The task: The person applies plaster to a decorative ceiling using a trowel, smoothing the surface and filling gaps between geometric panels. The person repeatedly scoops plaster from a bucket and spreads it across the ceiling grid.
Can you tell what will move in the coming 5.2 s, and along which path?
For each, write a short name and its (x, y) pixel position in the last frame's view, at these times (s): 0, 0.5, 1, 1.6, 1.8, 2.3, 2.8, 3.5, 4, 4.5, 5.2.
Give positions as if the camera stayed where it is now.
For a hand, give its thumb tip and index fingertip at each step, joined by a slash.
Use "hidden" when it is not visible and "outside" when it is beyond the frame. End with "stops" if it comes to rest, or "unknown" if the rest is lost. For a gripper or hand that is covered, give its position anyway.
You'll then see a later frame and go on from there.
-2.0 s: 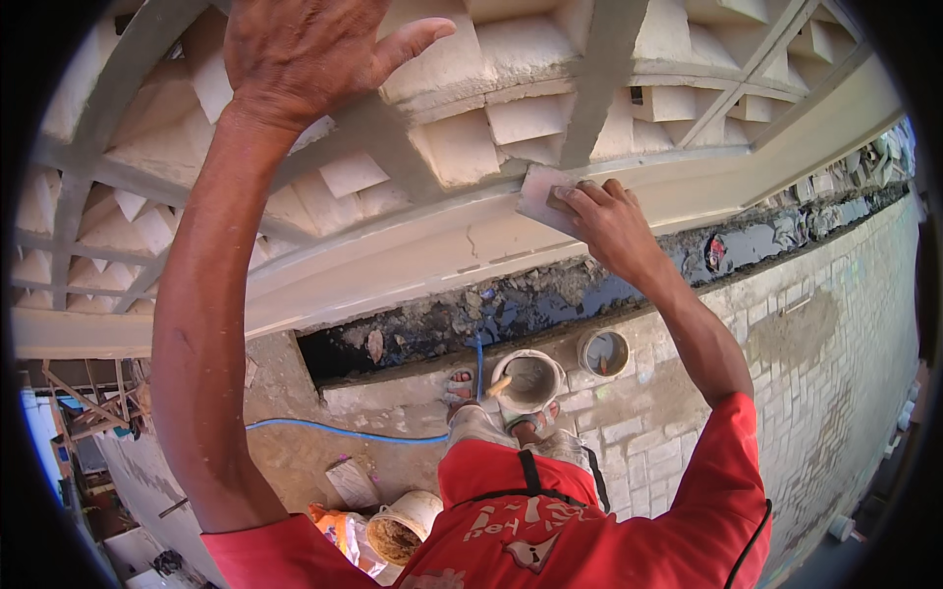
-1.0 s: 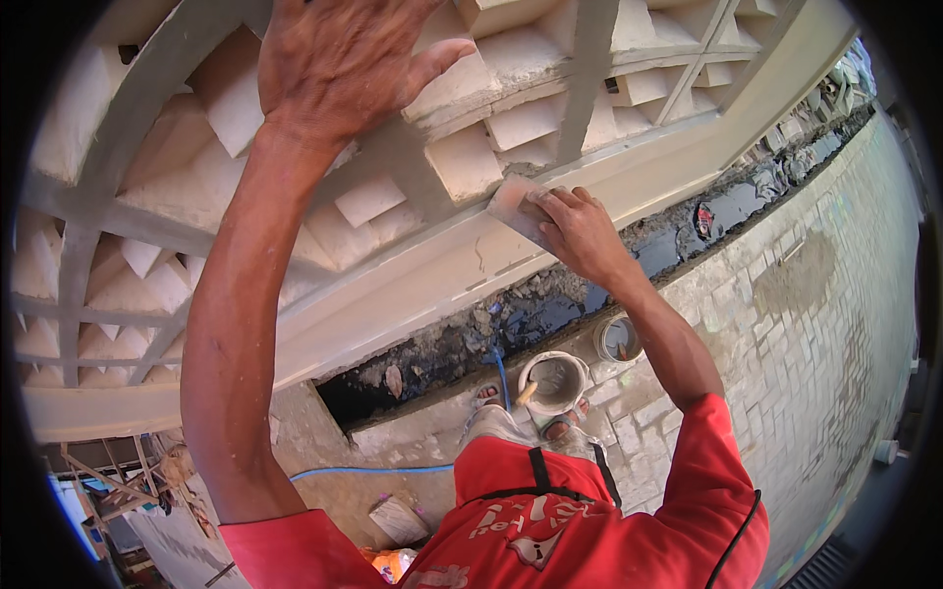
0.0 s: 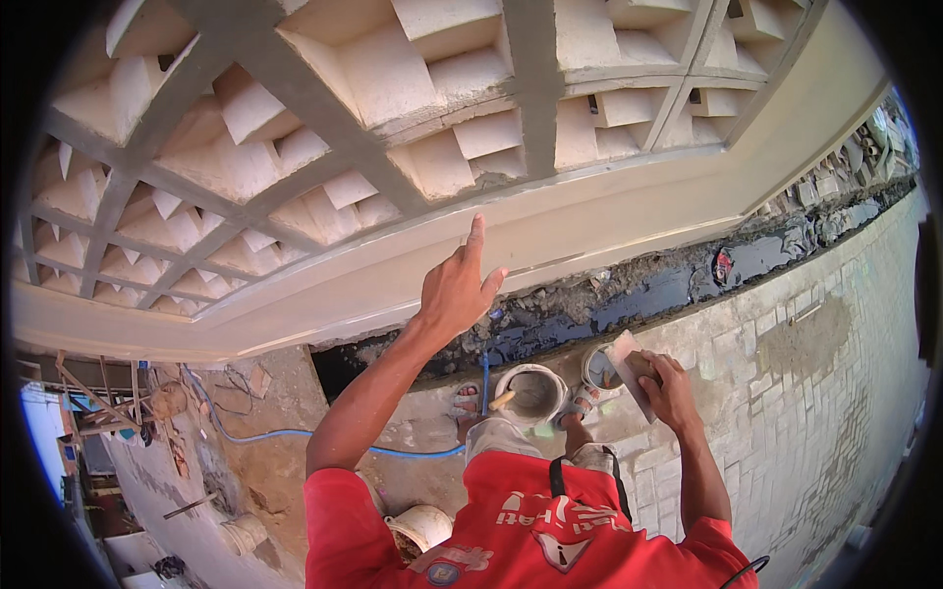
flat rectangular plastering trowel: (637, 374) (682, 389) (689, 373) (680, 363) (678, 361) (672, 360) (666, 358) (660, 359) (657, 358) (660, 356) (672, 350)
left hand: (501, 271)/(471, 213) (521, 221)/(470, 192) (527, 213)/(476, 187) (539, 214)/(501, 176) (519, 215)/(473, 180) (530, 210)/(483, 175) (521, 204)/(473, 167) (522, 215)/(476, 178) (536, 215)/(488, 180) (537, 186)/(486, 204) (581, 163)/(530, 188)
right hand: (647, 382)/(647, 354) (689, 394)/(687, 370) (698, 378)/(695, 353) (689, 367)/(685, 343) (688, 363)/(683, 339) (682, 364)/(677, 339) (676, 361)/(671, 336) (669, 364)/(663, 338) (666, 362)/(661, 336) (669, 361)/(663, 335) (682, 353)/(674, 328)

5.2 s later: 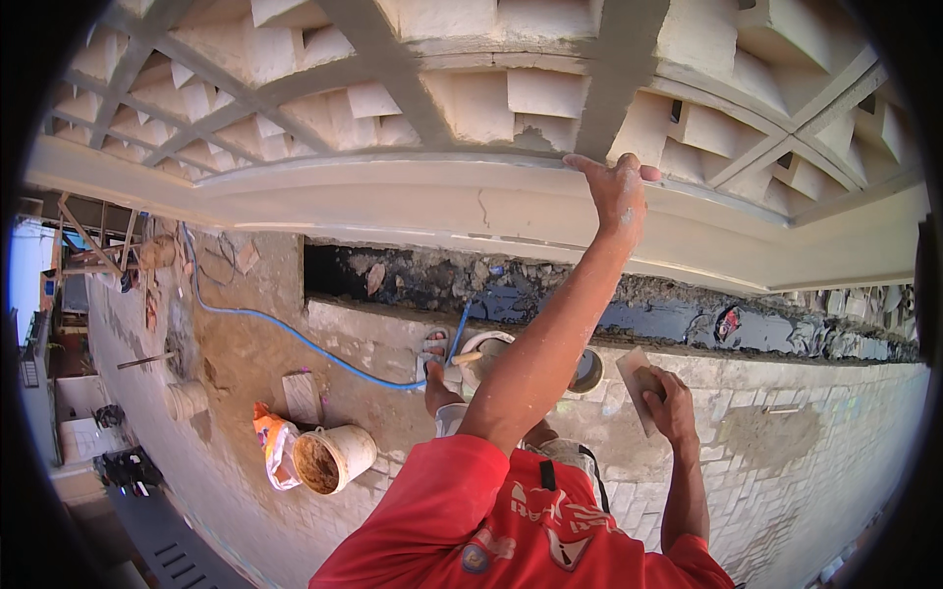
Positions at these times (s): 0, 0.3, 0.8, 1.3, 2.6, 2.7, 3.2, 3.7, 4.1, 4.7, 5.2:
left hand: (633, 164)/(569, 165) (599, 175)/(540, 174) (636, 175)/(574, 169) (616, 164)/(556, 163) (564, 197)/(541, 142) (553, 195)/(537, 139) (530, 195)/(510, 140) (558, 192)/(536, 137) (560, 190)/(537, 135) (549, 191)/(531, 136) (562, 204)/(537, 146)

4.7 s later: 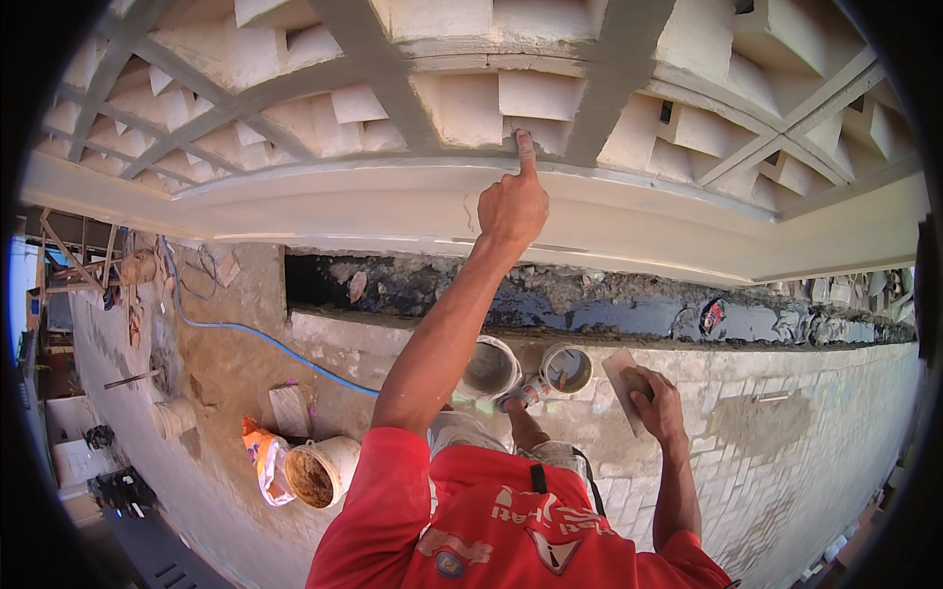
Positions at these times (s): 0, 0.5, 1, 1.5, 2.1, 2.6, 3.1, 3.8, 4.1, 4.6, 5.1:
left hand: (538, 194)/(519, 138) (552, 206)/(526, 149) (523, 164)/(458, 163) (541, 193)/(473, 170) (563, 191)/(501, 149) (553, 184)/(488, 167) (591, 208)/(531, 177) (600, 220)/(553, 174) (583, 210)/(527, 179) (643, 233)/(613, 182) (581, 203)/(529, 169)

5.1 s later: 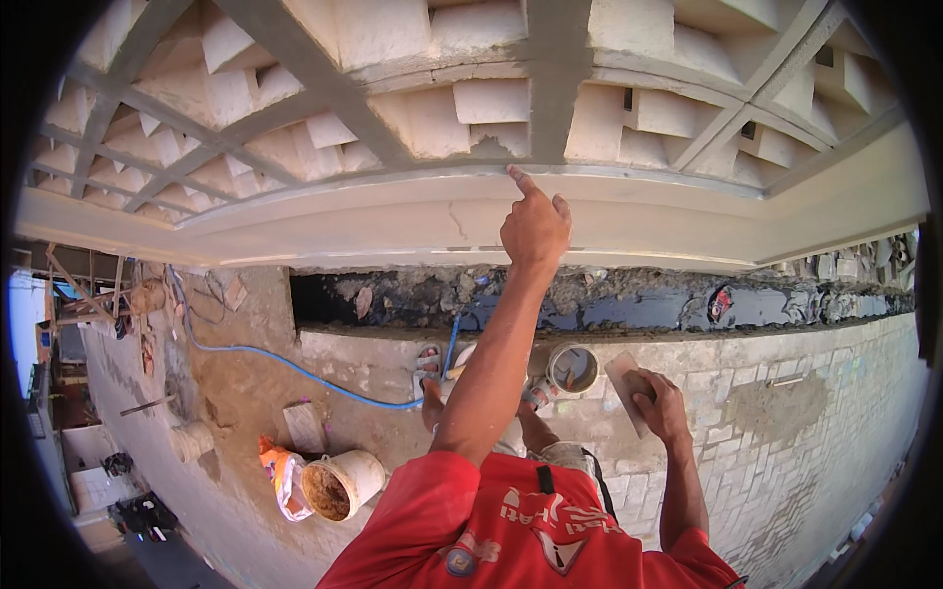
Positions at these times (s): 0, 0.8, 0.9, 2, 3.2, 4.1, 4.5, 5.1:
flat rectangular plastering trowel: (629, 392) (635, 407) (632, 403) (437, 370) (454, 374) (461, 377) stops
left hand: (557, 201)/(503, 174) (580, 326)/(574, 314) (578, 327)/(573, 315) (428, 360)/(442, 358) (442, 363)/(452, 364) (451, 366)/(458, 371) (453, 364)/(462, 366) (455, 362)/(464, 364)
right hand: (638, 400)/(642, 372) (650, 400)/(650, 390) (647, 400)/(644, 391) (517, 432)/(516, 428) (590, 382)/(595, 378) (512, 384)/(516, 387) stops

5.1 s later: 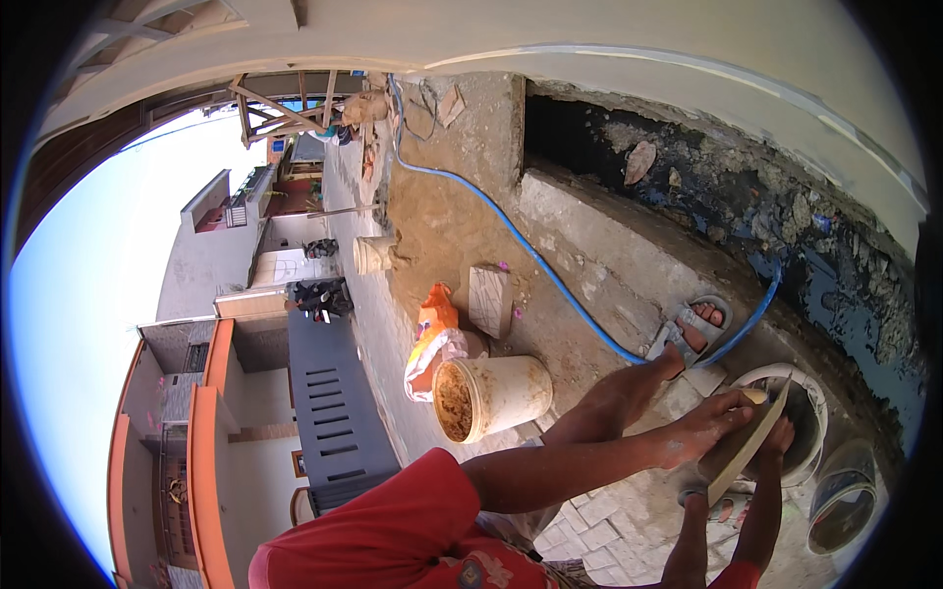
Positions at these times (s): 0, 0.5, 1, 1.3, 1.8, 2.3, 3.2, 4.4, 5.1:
flat rectangular plastering trowel: (746, 439) (751, 442) (755, 445) (726, 375) (649, 332) (573, 311) (618, 329) (614, 322) (622, 331)
left hand: (751, 410)/(759, 413) (756, 412)/(761, 418) (760, 413)/(766, 415) (710, 356)/(730, 362) (615, 291)/(660, 301) (534, 285)/(569, 279) (573, 304)/(610, 300) (570, 299)/(609, 296) (578, 305)/(620, 304)
right hand: (770, 416)/(774, 416) (764, 421)/(774, 420) (757, 425)/(758, 426) (805, 472)/(795, 467) unknown

